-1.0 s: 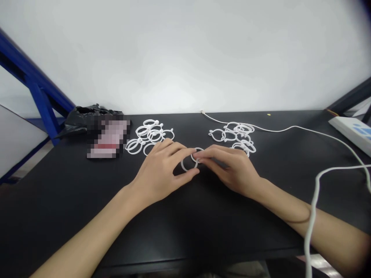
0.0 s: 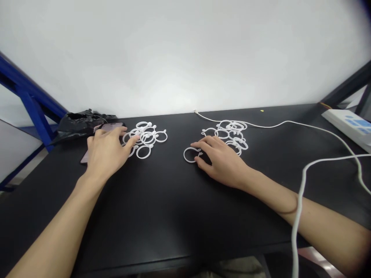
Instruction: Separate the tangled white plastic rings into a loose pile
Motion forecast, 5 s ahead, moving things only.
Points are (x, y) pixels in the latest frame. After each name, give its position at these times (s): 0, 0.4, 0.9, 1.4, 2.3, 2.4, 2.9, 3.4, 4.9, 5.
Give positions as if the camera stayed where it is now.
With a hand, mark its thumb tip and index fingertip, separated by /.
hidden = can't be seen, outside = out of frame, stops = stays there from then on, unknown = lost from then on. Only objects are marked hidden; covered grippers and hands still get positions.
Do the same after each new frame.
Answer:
white plastic ring: (191, 154) (187, 155) (183, 162) (182, 160) (142, 144) hidden hidden hidden hidden hidden
white plastic ring: (210, 134) (210, 134) (210, 134) (210, 134) (210, 138) (210, 138) (184, 149) (182, 155) (152, 128) (152, 129)
left hand: (141, 136)/(129, 133) (169, 149)/(166, 137) (191, 168)/(189, 153) (187, 165)/(185, 151) (152, 146)/(145, 135) (155, 146)/(149, 135) (185, 157)/(182, 143) (183, 159)/(186, 150) (165, 128)/(155, 125) (165, 128)/(153, 124)
right hand: (198, 157)/(192, 147) (198, 157)/(194, 155) (194, 162)/(189, 157) (193, 158)/(187, 155) (210, 143)/(210, 143) (210, 143)/(211, 144) (193, 158)/(191, 158) (199, 157)/(186, 149) (202, 151)/(200, 138) (202, 152)/(200, 139)

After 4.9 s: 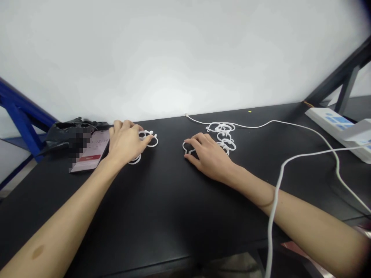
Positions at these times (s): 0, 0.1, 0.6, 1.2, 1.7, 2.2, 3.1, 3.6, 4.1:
white plastic ring: (190, 146) (190, 146) (179, 149) (167, 164) (171, 160) (157, 149) (136, 144) hidden hidden
white plastic ring: hidden hidden hidden hidden hidden hidden (213, 150) (205, 150) (184, 154)
white plastic ring: hidden hidden hidden hidden hidden hidden (214, 153) (203, 154) (189, 156)
left hand: (153, 134)/(144, 131) (153, 135)/(142, 131) (165, 156)/(165, 143) (166, 156)/(170, 155) (174, 161)/(173, 150) (162, 151)/(159, 141) (142, 144)/(140, 133) (161, 155)/(163, 146) (166, 158)/(168, 149)
right hand: (187, 154)/(185, 142) (187, 155)/(186, 143) (184, 157)/(181, 154) (176, 169)/(168, 161) (181, 158)/(177, 156) (180, 158)/(176, 143) (213, 131)/(209, 134) (199, 151)/(194, 150) (185, 160)/(175, 151)

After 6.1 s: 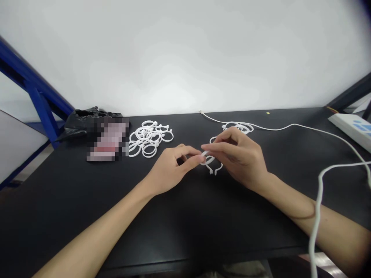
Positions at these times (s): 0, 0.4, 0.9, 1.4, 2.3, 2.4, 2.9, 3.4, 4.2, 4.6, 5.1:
white plastic ring: (206, 156) (204, 155) (200, 152) (199, 153) (177, 148) (167, 145) hidden hidden hidden hidden hidden
white plastic ring: (214, 164) (214, 164) (214, 164) (214, 164) (214, 164) (214, 164) (214, 164) (211, 170) (195, 164) (196, 159) (178, 145)
left hand: (204, 156)/(205, 158) (204, 163)/(205, 166) (200, 159)/(202, 162) (201, 160)/(201, 162) (183, 150)/(182, 142) (172, 146)/(171, 139) (166, 145)/(163, 136) (182, 150)/(182, 141) (190, 155)/(191, 156) (197, 161)/(193, 150) (181, 148)/(177, 136)
right hand: (213, 148)/(203, 148) (212, 150)/(204, 143) (210, 151)/(205, 147) (208, 151)/(203, 149) (208, 153)/(201, 142) (207, 153)/(201, 143) (216, 145)/(214, 142) (206, 168)/(201, 166) (204, 161)/(196, 152) (204, 159)/(201, 158) (208, 152)/(203, 135)

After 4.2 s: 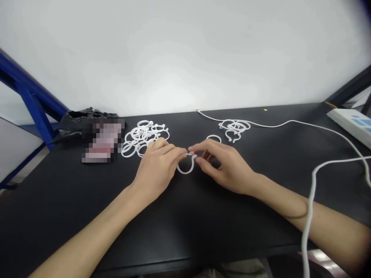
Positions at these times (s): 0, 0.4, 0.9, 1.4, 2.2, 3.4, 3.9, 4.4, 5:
white plastic ring: (185, 164) (187, 159) (169, 145) (159, 143) hidden hidden hidden hidden hidden
white plastic ring: (213, 141) (213, 141) (213, 141) (214, 143) (205, 143) (189, 157) (192, 161) (153, 136) hidden
left hand: (184, 154)/(186, 156) (191, 161)/(187, 149) (175, 148)/(171, 135) (163, 145)/(156, 133) (166, 147)/(165, 136) (195, 165)/(190, 143) (199, 167)/(193, 151) (167, 138)/(161, 126) (140, 133)/(137, 126)
right hand: (198, 160)/(190, 152) (198, 158)/(195, 157) (202, 151)/(197, 134) (208, 147)/(209, 135) (211, 150)/(208, 142) (203, 158)/(196, 156) (203, 160)/(197, 158) (206, 145)/(203, 128) (223, 130)/(227, 124)

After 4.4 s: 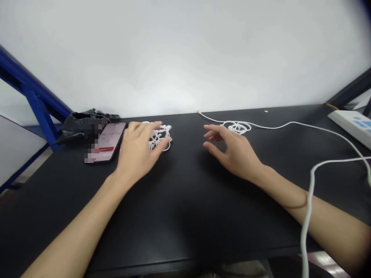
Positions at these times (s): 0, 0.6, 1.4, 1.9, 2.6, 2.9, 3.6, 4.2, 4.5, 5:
white plastic ring: (228, 125) (229, 127) (230, 129) (211, 133) (194, 147) (193, 150) (189, 148) (144, 146) hidden hidden
left hand: (168, 138)/(163, 126) (142, 133)/(139, 126) (147, 132)/(147, 128) (166, 137)/(166, 128) (196, 157)/(193, 162) (197, 159)/(197, 163) (191, 154)/(191, 156) (152, 143)/(149, 146) (155, 142)/(151, 142) (159, 143)/(156, 144)
right hand: (207, 144)/(204, 128) (223, 130)/(228, 125) (226, 132)/(229, 130) (217, 128)/(214, 128) (203, 150)/(196, 139) (203, 154)/(194, 145) (202, 150)/(196, 143) (220, 132)/(223, 123) (237, 123)/(230, 123) (231, 129)/(232, 128)

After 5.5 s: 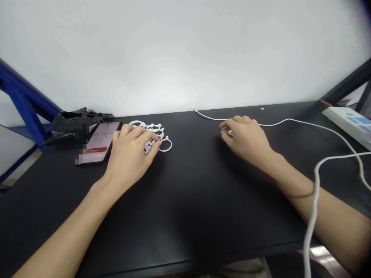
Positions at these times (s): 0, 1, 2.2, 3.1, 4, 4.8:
white plastic ring: (228, 130) (186, 155) (124, 150) hidden hidden hidden
white plastic ring: hidden (233, 126) hidden (227, 131) (188, 147) (187, 150)
left hand: (159, 142)/(157, 143) (188, 165)/(186, 164) (132, 146)/(131, 149) (168, 151)/(168, 152) (183, 157)/(186, 157) (187, 160)/(188, 161)
right hand: (224, 130)/(221, 129) (199, 159)/(192, 151) (215, 128)/(212, 123) (221, 131)/(223, 126) (199, 154)/(192, 144) (200, 150)/(192, 148)

